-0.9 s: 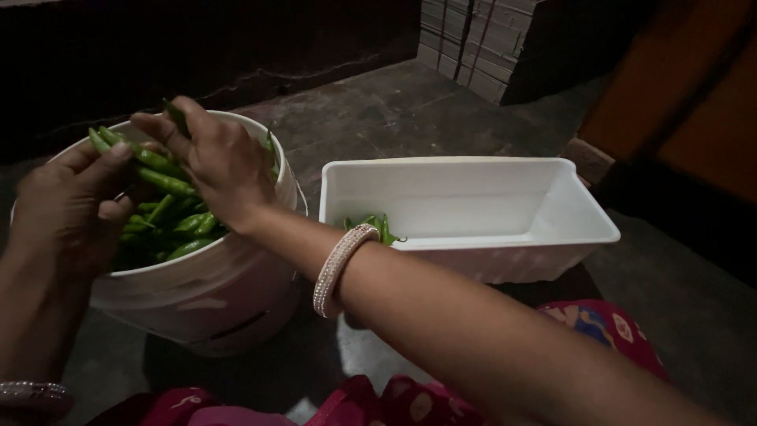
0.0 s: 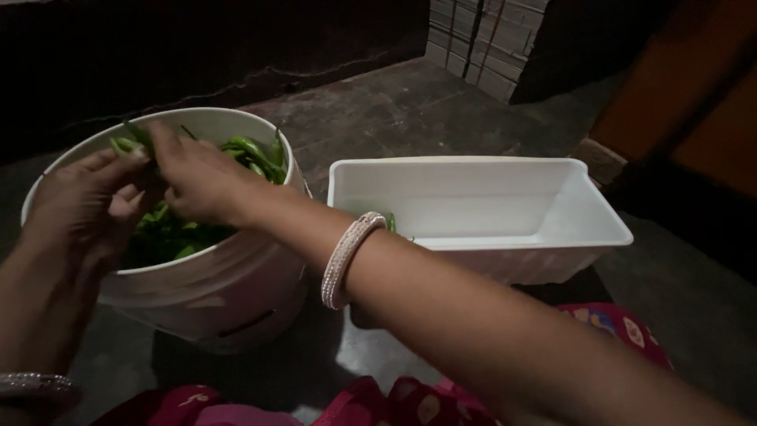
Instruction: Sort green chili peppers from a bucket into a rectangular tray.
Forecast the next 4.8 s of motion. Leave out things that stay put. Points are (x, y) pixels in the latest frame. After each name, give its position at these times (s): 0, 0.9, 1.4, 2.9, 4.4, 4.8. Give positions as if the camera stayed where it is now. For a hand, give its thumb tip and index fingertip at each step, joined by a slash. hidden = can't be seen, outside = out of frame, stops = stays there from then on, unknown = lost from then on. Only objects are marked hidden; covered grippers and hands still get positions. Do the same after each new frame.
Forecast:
bunch of green chili peppers: (142, 144) (173, 165) (175, 167) (161, 163) (166, 169) (173, 165)
left hand: (141, 152)/(143, 149) (161, 206)/(157, 203) (166, 217)/(154, 216) (125, 157)/(142, 167) (162, 209)/(171, 206) (149, 185)/(151, 193)
right hand: (168, 191)/(147, 128) (191, 184)/(202, 171) (189, 187)/(200, 175) (182, 182)/(180, 165) (197, 183)/(196, 161) (206, 176)/(205, 159)

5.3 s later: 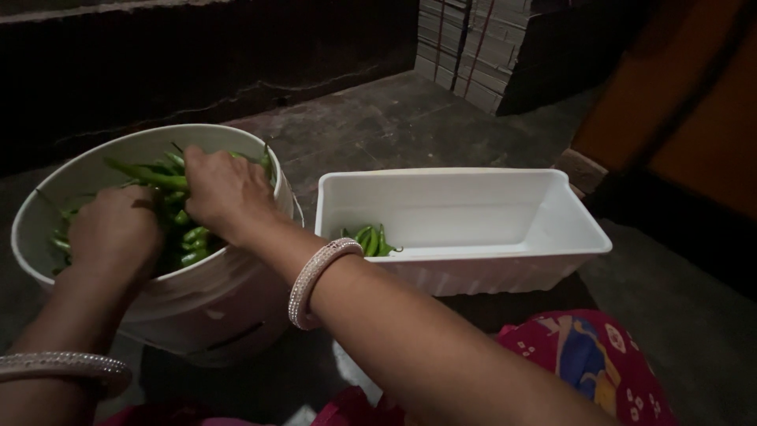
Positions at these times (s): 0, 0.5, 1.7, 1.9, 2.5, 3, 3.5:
bunch of green chili peppers: (168, 180) (173, 178) (194, 135) (194, 136) (204, 132) (230, 123) (301, 109)
left hand: (147, 212)/(150, 214) (153, 194)/(131, 201) (186, 209)/(183, 183) (178, 201)/(169, 171) (186, 189)/(174, 167) (206, 158)/(199, 149) (274, 123)/(280, 115)
right hand: (201, 192)/(200, 178) (205, 189)/(205, 174) (176, 158)/(203, 135) (163, 160)/(198, 120) (177, 144)/(190, 152) (201, 121)/(213, 132) (282, 85)/(281, 103)

